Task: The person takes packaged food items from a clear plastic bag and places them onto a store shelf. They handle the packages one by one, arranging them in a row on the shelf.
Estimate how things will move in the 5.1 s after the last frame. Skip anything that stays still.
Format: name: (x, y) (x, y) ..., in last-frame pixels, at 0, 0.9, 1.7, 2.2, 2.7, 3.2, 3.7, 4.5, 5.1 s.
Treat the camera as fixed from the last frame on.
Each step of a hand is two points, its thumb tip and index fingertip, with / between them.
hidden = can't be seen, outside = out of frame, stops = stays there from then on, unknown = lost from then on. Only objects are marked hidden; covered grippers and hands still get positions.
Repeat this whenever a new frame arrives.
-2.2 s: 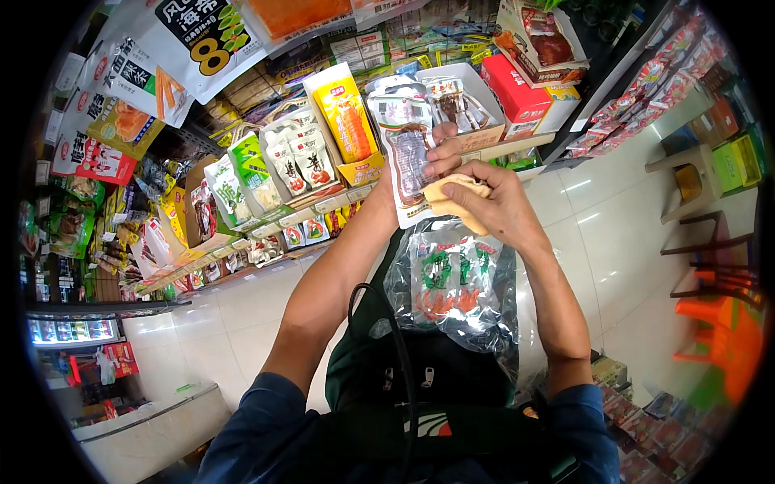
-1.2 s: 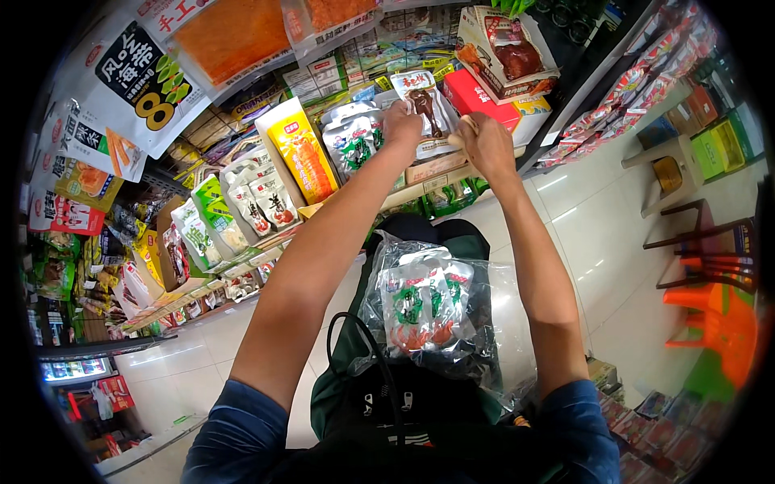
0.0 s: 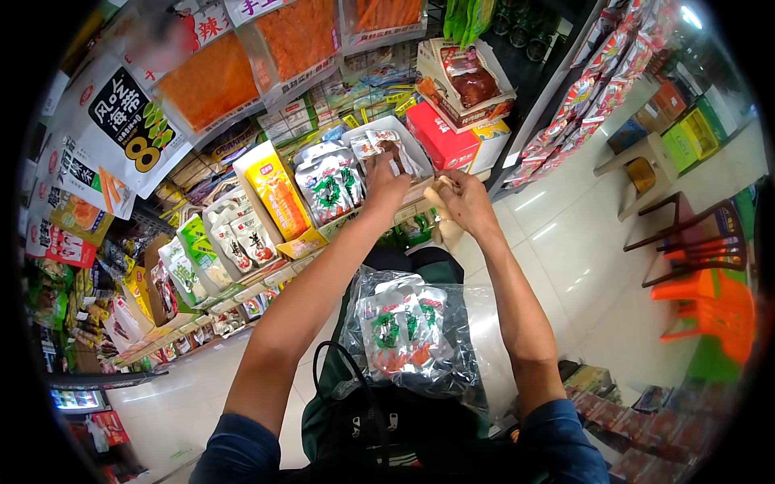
pale yellow cloth: (441, 208) (422, 182) (461, 146) (442, 113) hidden hidden hidden hidden hidden
silver and green snack packet: hidden hidden hidden hidden hidden (429, 345) (434, 349) (548, 358) (450, 311)
clear plastic bag: (415, 334) (415, 334) (415, 334) (415, 334) (415, 334) (430, 368) (440, 369) (440, 370) (411, 391)
left hand: (404, 176)/(394, 161) (435, 260)/(432, 260) (433, 261)/(432, 262) (431, 261)/(432, 261) (406, 260)/(412, 257) (416, 295)/(422, 287) (424, 307)/(429, 294) (427, 321)/(436, 293) (426, 306)/(437, 302)
right hand: (440, 187)/(440, 177) (409, 143)/(424, 122) (483, 128)/(486, 112) (457, 97)/(459, 90) (481, 249)/(478, 237) (500, 377)/(495, 377) (454, 352)/(453, 349) (564, 356)/(562, 358) (475, 302)/(475, 306)

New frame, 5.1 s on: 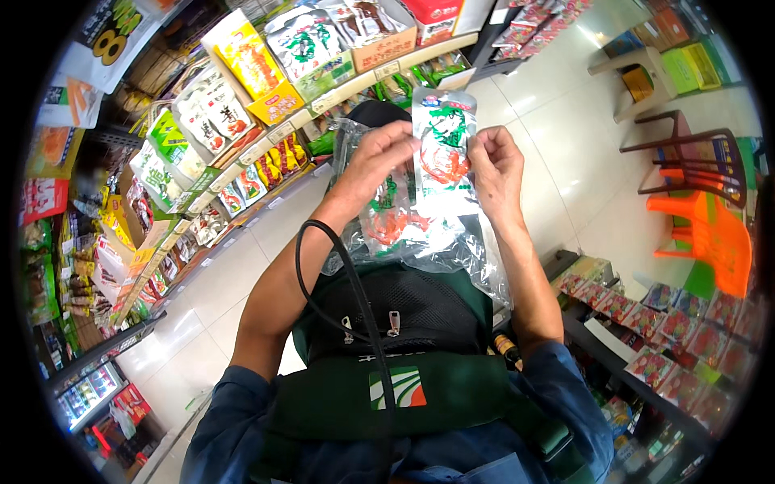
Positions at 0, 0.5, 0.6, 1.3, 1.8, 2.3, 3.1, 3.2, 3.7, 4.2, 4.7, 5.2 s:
silver and green snack packet: (444, 149) (434, 138) (433, 136) (405, 103) (322, 34) (315, 30) (308, 40) stops
clear plastic bag: (414, 224) (414, 224) (414, 224) (414, 224) (414, 224) (414, 224) (414, 224) (414, 224) (414, 224) (414, 224) (414, 224) (447, 209)
left hand: (417, 141)/(428, 141) (409, 137)/(418, 133) (409, 136)/(417, 133) (401, 121)/(405, 105) (316, 55)/(308, 51) (299, 51)/(292, 53) (297, 47)/(293, 29) (297, 52)/(295, 37) (289, 52)/(292, 45) (294, 51)/(296, 36) (394, 134)/(399, 111) (410, 174)/(420, 156)
right hand: (472, 140)/(472, 146) (460, 142)/(458, 135) (458, 144)/(455, 135) (428, 140)/(434, 122) (353, 41)/(361, 34) (334, 39)/(341, 34) (323, 43)/(309, 19) (323, 44)/(310, 24) (326, 44)/(317, 35) (371, 47)/(368, 29) (542, 187)/(535, 187) (466, 208)/(470, 201)

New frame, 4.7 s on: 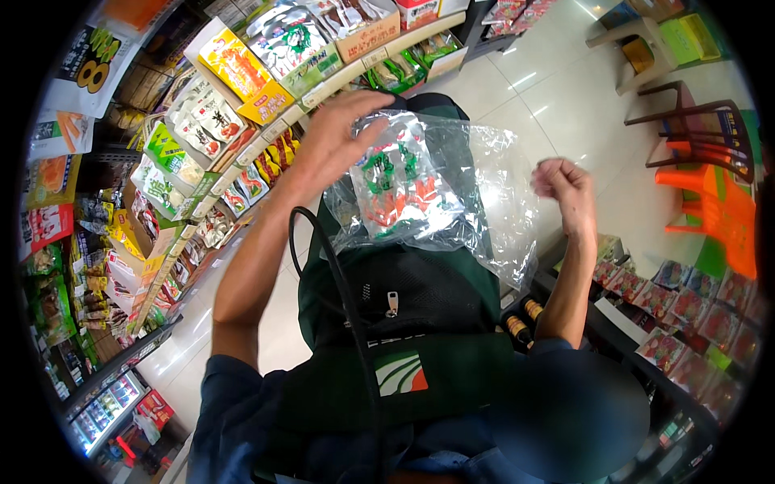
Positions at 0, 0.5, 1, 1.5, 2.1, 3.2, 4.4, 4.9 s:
silver and green snack packet: (418, 179) (418, 179) (433, 190) (544, 189) (425, 116) (412, 123) (345, 78) (277, 22)
left hand: (382, 121)/(386, 98) (402, 159)/(411, 141) (407, 165)/(412, 149) (409, 168)/(413, 152) (394, 134)/(425, 117) (390, 139)/(412, 120) (340, 96)/(342, 91) (260, 38)/(260, 41)
right hand: (541, 165)/(534, 165) (462, 190)/(467, 183) (454, 192)/(458, 189) (572, 189)/(571, 186) (415, 194)/(401, 172) (400, 193)/(390, 174) (389, 86)/(387, 74) (308, 33)/(316, 28)

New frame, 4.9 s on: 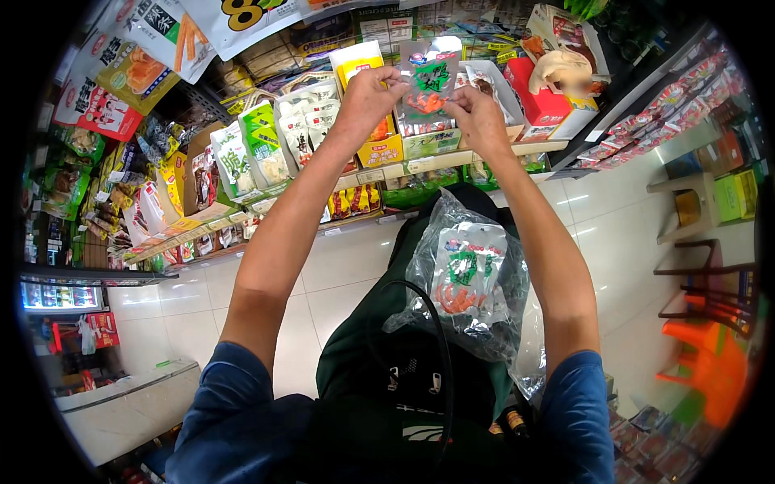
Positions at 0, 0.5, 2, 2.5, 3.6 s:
silver and green snack packet: (429, 82) (421, 101) (423, 102) (426, 100) (434, 109)
left hand: (407, 89)/(404, 90) (400, 111)/(391, 111) (403, 105)/(406, 101) (402, 110)/(406, 106) (444, 161)/(448, 145)
right hand: (446, 107)/(452, 105) (439, 128)/(447, 122) (431, 119)/(430, 91) (428, 124)/(433, 112) (553, 215)/(546, 212)

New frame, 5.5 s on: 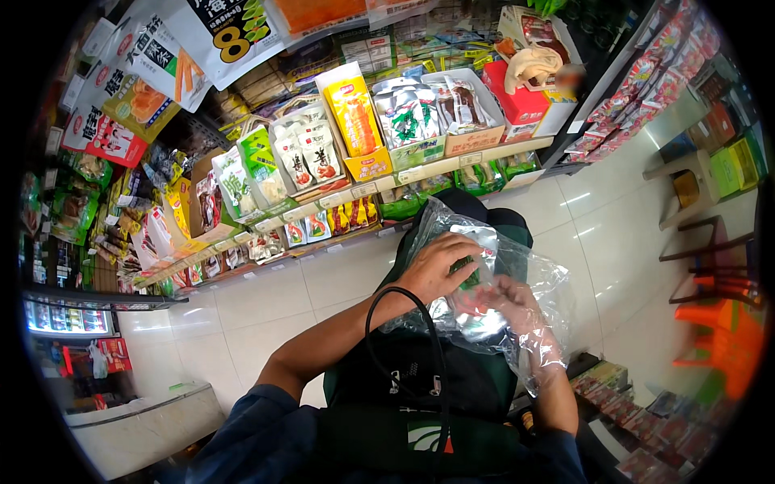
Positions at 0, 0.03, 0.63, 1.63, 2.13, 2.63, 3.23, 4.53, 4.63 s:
silver and green snack packet: (472, 288) (479, 295) (604, 328) (481, 217) (476, 214) (445, 123) (413, 102) (414, 109) (413, 111)
clear plastic bag: (482, 290) (481, 290) (481, 292) (467, 281) stops
left hand: (474, 267)/(480, 251) (474, 267)/(480, 252) (480, 267)/(489, 251) (472, 229)/(478, 216) (467, 227)/(474, 213) (435, 143)/(437, 134) (398, 115)/(388, 96) (400, 98)/(408, 63) (402, 93)/(413, 60)
right hand: (484, 296)/(480, 292) (490, 298)/(486, 295) (617, 333)/(615, 331) (497, 243)/(491, 238) (493, 245)/(485, 240) (469, 159)/(471, 158) (436, 128)/(440, 127) (413, 133)/(418, 98) (416, 134)/(418, 99)

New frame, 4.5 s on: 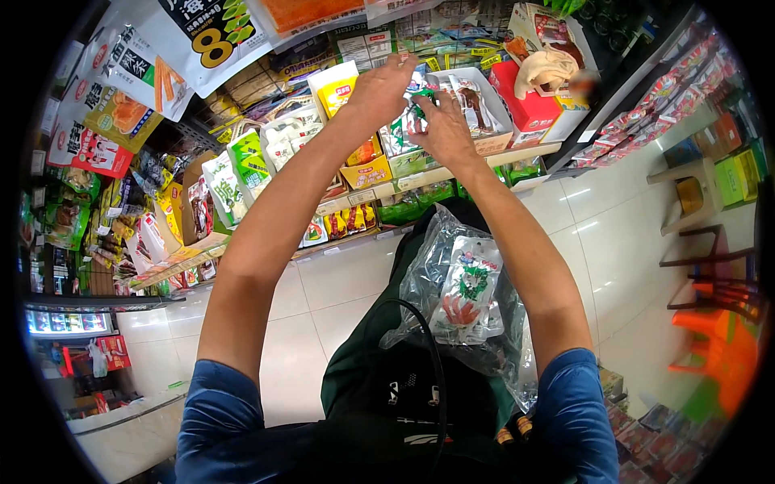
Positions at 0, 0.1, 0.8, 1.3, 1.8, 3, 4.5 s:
silver and green snack packet: (469, 287) (469, 287) (469, 287) (469, 287) (469, 287) (479, 297) (500, 223)
clear plastic bag: (465, 294) (465, 294) (465, 294) (465, 294) (487, 308) (485, 311) (469, 330)
left hand: (400, 100)/(409, 62) (403, 94)/(414, 58) (401, 96)/(401, 90) (402, 94)/(402, 81) (466, 266)/(465, 262) (463, 276)/(466, 265) (473, 247)/(476, 234)
right hand: (414, 138)/(419, 99) (416, 138)/(419, 101) (427, 139)/(417, 117) (500, 193)/(498, 174) (557, 350)/(549, 351) (507, 278)/(508, 282) (498, 264)/(495, 256)

